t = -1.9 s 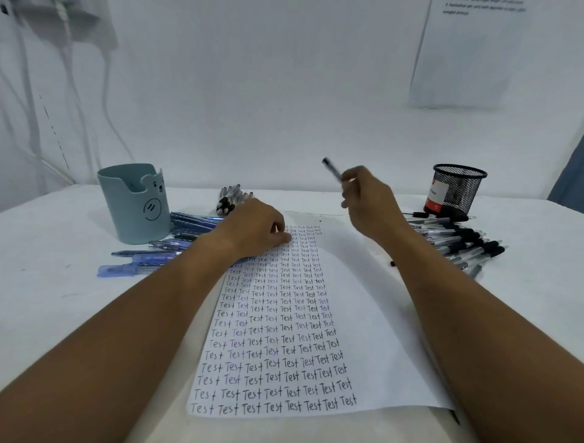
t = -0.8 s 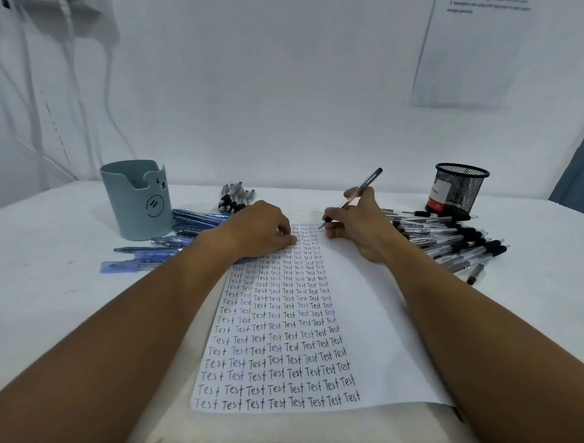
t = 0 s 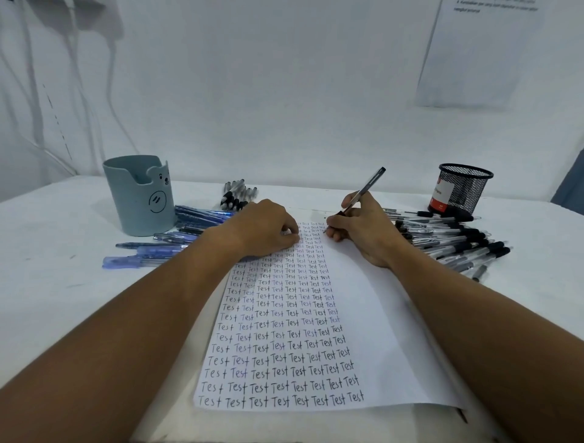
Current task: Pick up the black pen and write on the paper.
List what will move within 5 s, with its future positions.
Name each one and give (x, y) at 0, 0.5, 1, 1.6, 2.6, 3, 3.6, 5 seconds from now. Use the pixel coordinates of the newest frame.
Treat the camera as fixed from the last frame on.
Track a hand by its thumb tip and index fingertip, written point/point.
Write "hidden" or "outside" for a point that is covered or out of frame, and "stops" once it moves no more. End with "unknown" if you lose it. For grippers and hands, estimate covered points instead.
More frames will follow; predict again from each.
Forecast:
black pen with clear barrel: (355, 199) (352, 198) (357, 200) (356, 197) (355, 196) (364, 190) (359, 194) hidden
left hand: (301, 233)/(300, 230) (300, 233)/(299, 231) (300, 233)/(299, 231) (300, 233)/(299, 231) (299, 234)/(298, 231) (300, 233)/(297, 232) (301, 226)/(295, 224) (238, 195)/(224, 206)
right hand: (330, 222)/(345, 207) (329, 221)/(341, 210) (333, 221)/(347, 208) (333, 221)/(345, 208) (333, 221)/(344, 209) (361, 185)/(353, 195) (353, 189)/(355, 192) (381, 225)/(378, 222)

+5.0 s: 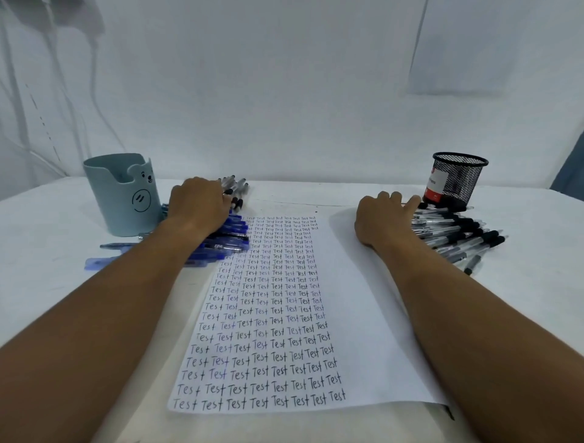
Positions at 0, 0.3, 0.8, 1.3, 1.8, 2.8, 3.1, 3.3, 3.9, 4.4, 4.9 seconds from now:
black pen with clear barrel: hidden hidden hidden (359, 215) (359, 192) (347, 192) (348, 195) (347, 195) (344, 196) (349, 196) (349, 194)
left hand: (226, 191)/(212, 203) (223, 195)/(211, 202) (236, 200)/(214, 203) (277, 211)/(275, 215) (295, 235)/(280, 231) (298, 240)/(289, 236) stops
right hand: (373, 217)/(370, 214) (377, 216)/(373, 210) (376, 215)/(370, 208) (357, 214)/(338, 214) (357, 169)/(353, 139) (325, 205)/(338, 196) (322, 219)/(337, 201) (319, 222)/(335, 203) (321, 222)/(333, 207) (323, 220)/(338, 204) (325, 221)/(338, 205)

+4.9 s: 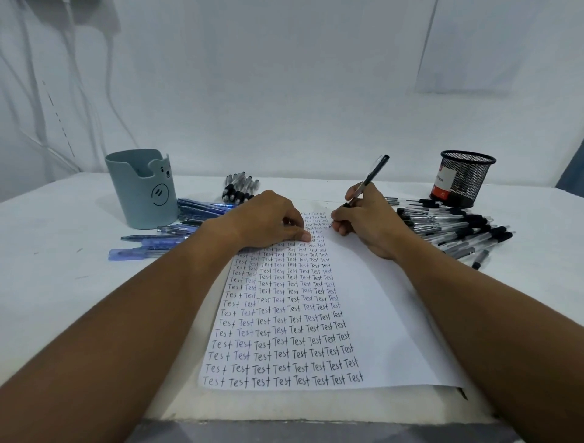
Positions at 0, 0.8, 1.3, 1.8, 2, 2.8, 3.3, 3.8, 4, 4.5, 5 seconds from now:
black pen with clear barrel: (360, 190) (359, 191) (365, 187) (354, 186) (350, 189) (255, 169) hidden hidden hidden hidden hidden
black pen with clear barrel: hidden hidden hidden hidden hidden hidden hidden (358, 215) (357, 211) (352, 170) (362, 178)
left hand: (313, 236)/(305, 232) (312, 236)/(306, 232) (311, 235)/(305, 230) (309, 215)/(299, 213) (311, 216)/(302, 209) (246, 175)/(241, 190) (231, 179)/(224, 191) (240, 187)/(226, 189) (257, 186)/(246, 185) (288, 211)/(280, 210) (300, 223)/(294, 223)
right hand: (336, 216)/(348, 201) (336, 218)/(349, 202) (349, 186)/(349, 194) (355, 172)/(355, 180) (356, 178)/(351, 185) (372, 201)/(372, 196) (382, 203)/(375, 203) (341, 203)/(321, 194) (353, 206)/(335, 205) (351, 167)/(337, 153) (363, 158)/(358, 174)

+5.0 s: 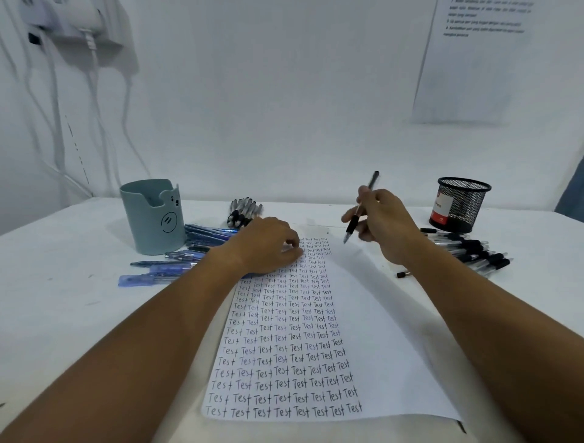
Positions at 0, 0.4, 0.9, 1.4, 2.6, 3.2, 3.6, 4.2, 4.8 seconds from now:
black pen with clear barrel: (361, 206) (361, 216) (360, 223) (358, 223) (358, 223) (363, 223) (362, 223) (369, 216) (353, 220)
left hand: (303, 250)/(296, 249) (310, 259)/(305, 249) (309, 259)/(305, 249) (309, 259)/(305, 249) (309, 259)/(306, 249) (309, 259)/(305, 249) (309, 260)/(305, 250) (308, 258)/(304, 250) (311, 246)/(304, 235)
right hand: (362, 188)/(357, 202) (335, 236)/(345, 225) (336, 244)/(348, 230) (336, 244)/(346, 232) (339, 246)/(348, 233) (340, 244)/(352, 231) (339, 245)/(351, 232) (365, 208)/(357, 219) (363, 199)/(363, 210)

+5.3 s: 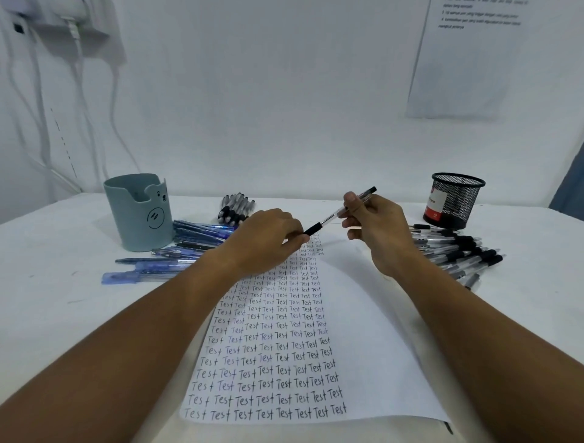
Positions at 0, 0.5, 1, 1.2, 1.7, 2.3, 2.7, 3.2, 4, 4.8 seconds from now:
black pen with clear barrel: (337, 214) (219, 191) hidden hidden hidden hidden hidden (212, 212) stops
black pen with clear barrel: hidden hidden hidden hidden (358, 244) (349, 243) (346, 234) (351, 196) (356, 214) (349, 220)
left hand: (308, 234)/(299, 238) (219, 194)/(210, 207) (215, 207)/(201, 220) (215, 211)/(202, 222) (210, 218)/(203, 221) (208, 219)/(207, 222) (210, 218)/(213, 216) (272, 215)/(270, 215) (301, 252)/(297, 248) (299, 254)/(300, 247)
right hand: (346, 191)/(344, 206) (383, 239)/(383, 236) (390, 238)/(380, 233) (369, 230)/(355, 218) (350, 240)/(330, 228) (340, 238)/(331, 238) (334, 227)/(328, 224) (351, 200)/(335, 166) (336, 223)/(353, 213) (326, 244)/(339, 231)

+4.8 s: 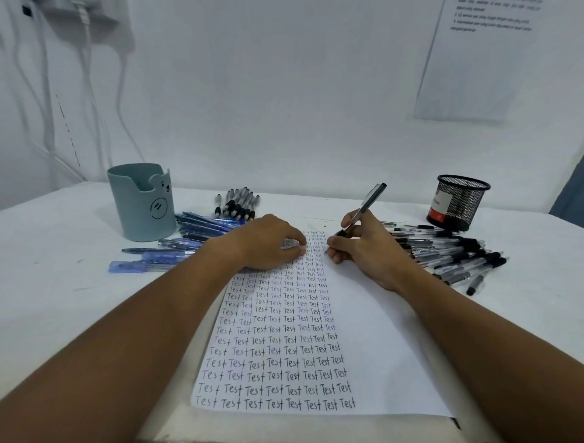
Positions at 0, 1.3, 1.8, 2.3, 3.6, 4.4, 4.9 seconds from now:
black pen with clear barrel: (356, 217) (356, 217) (361, 218) (360, 218) (362, 215) (348, 212) (227, 181)
left hand: (305, 249)/(306, 243) (304, 248)/(306, 242) (304, 249)/(306, 243) (304, 248)/(306, 241) (304, 240)/(302, 231) (310, 230)/(307, 234) (222, 188)/(217, 206)
right hand: (333, 241)/(345, 228) (334, 241)/(346, 228) (336, 241)/(349, 228) (335, 241)/(348, 227) (377, 202)/(371, 209) (361, 195)/(352, 206) (381, 232)/(386, 236)

